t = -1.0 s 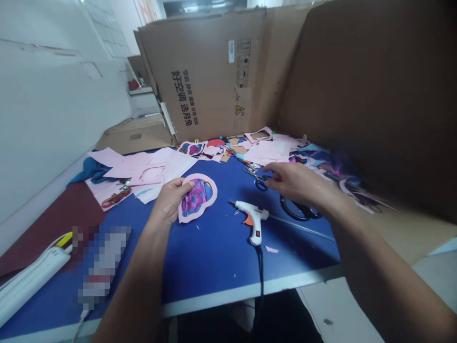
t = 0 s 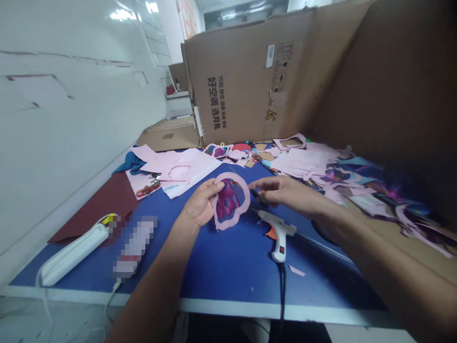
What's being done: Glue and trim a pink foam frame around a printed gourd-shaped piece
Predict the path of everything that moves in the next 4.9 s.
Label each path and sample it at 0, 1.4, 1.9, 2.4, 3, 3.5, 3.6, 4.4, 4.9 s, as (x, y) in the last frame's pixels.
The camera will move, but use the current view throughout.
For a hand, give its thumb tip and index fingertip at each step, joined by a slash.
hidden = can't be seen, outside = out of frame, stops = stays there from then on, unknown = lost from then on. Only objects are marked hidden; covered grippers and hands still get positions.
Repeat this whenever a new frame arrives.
gourd-shaped printed piece with pink foam frame: (229, 201) (236, 204) (237, 204) (238, 205) (238, 207) (238, 209) (238, 209) (239, 214) (240, 215)
slim black-handled scissors: (258, 195) (286, 201) (283, 200) (284, 201) (284, 202) stops
left hand: (227, 184)/(223, 186) (234, 189)/(230, 181) (235, 190)/(234, 181) (235, 191)/(235, 181) (233, 185)/(235, 184) (236, 188)/(234, 187) (235, 189)/(233, 187) (236, 192)/(234, 187) (239, 193)/(236, 188)
right hand: (261, 200)/(248, 192) (295, 205)/(276, 209) (294, 203)/(276, 210) (292, 203)/(275, 210) (293, 205)/(275, 212) (294, 209)/(276, 216) stops

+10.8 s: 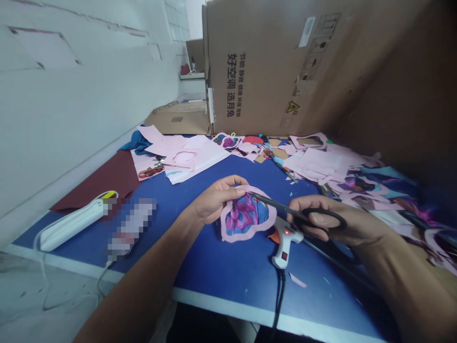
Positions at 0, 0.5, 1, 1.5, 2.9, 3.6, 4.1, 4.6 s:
gourd-shaped printed piece with pink foam frame: (246, 213) (246, 214) (245, 214) (244, 212) (248, 221) (244, 162) stops
slim black-handled scissors: (298, 212) (296, 212) (296, 213) (314, 215) hidden hidden (312, 208) (312, 208)
left hand: (249, 193)/(245, 187) (249, 194)/(246, 189) (248, 194)/(247, 189) (247, 190)/(244, 185) (259, 196)/(254, 194) (254, 183)/(249, 181) (251, 182)/(249, 182) (253, 184)/(247, 186)
right hand: (309, 218)/(288, 225) (308, 219)/(287, 226) (308, 219)/(288, 227) (320, 217)/(293, 220) (263, 203)/(269, 209) (261, 179)/(266, 182) (250, 188)/(252, 190) (246, 188)/(247, 193)

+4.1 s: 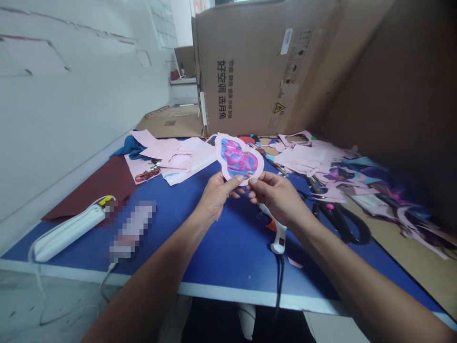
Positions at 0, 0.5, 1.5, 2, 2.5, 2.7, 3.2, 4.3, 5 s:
gourd-shaped printed piece with pink foam frame: (238, 159) (237, 158) (249, 157) (245, 158) (249, 159) (249, 160) (251, 162) (228, 178) (228, 181)
white hot glue gun: (279, 230) (279, 230) (279, 230) (279, 230) (279, 230) (279, 230) (279, 230) (280, 219) (306, 215)
left hand: (247, 175)/(245, 177) (249, 177)/(243, 181) (247, 174)/(242, 180) (251, 181)/(247, 185) (253, 185)/(248, 188) (253, 185)/(248, 188) (253, 182)/(246, 184) (229, 179)/(223, 173) (229, 180)/(223, 174)
right hand: (246, 180)/(249, 184) (243, 180)/(244, 186) (259, 174)/(260, 179) (256, 176)/(258, 181) (248, 183)/(252, 179) (248, 182)/(252, 179) (252, 182)/(256, 176) (274, 227)/(282, 224) (305, 233)/(309, 219)

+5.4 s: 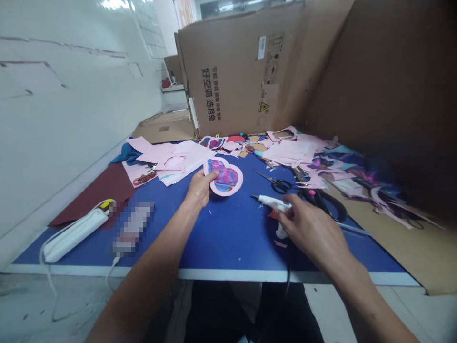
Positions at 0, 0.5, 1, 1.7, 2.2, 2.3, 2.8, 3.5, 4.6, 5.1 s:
gourd-shaped printed piece with pink foam frame: (224, 177) (229, 177) (230, 179) (228, 181) (224, 185) (225, 185) (226, 191) (225, 189) stops
white hot glue gun: (278, 207) (275, 220) (275, 220) (275, 220) (275, 207) (277, 207) (289, 196) (281, 195) (274, 193) (267, 190)
left hand: (222, 171)/(218, 169) (226, 173)/(226, 171) (226, 175)/(230, 173) (225, 179)/(225, 175) (226, 184)/(223, 180) (226, 184)/(225, 181) (219, 193)/(220, 195) (237, 201)/(239, 192) (234, 199)/(236, 195) (231, 199)/(235, 195)
right hand: (278, 209)/(279, 203) (237, 191)/(245, 197) (238, 192)/(245, 198) (257, 195)/(261, 196) (277, 218)/(279, 208) (280, 219)/(282, 207) (288, 211)/(298, 202) (279, 206)/(282, 200) (267, 202)/(275, 203) (260, 198)/(268, 197)

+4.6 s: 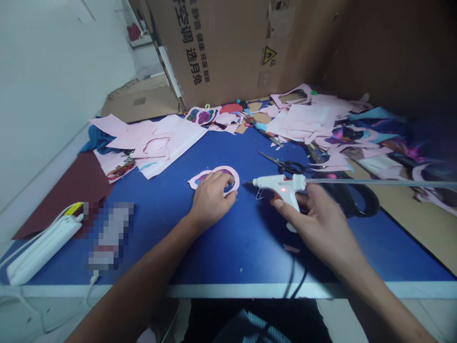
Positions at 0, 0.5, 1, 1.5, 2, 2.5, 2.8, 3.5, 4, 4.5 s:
white hot glue gun: (286, 190) (276, 186) (272, 185) (271, 185) stops
right hand: (274, 199)/(284, 197) (266, 194)/(275, 191) (262, 193)/(272, 192) (261, 193)/(271, 192) (261, 194)/(268, 186) (259, 195)/(266, 184) (260, 194)/(266, 190) (262, 194)/(268, 195) stops

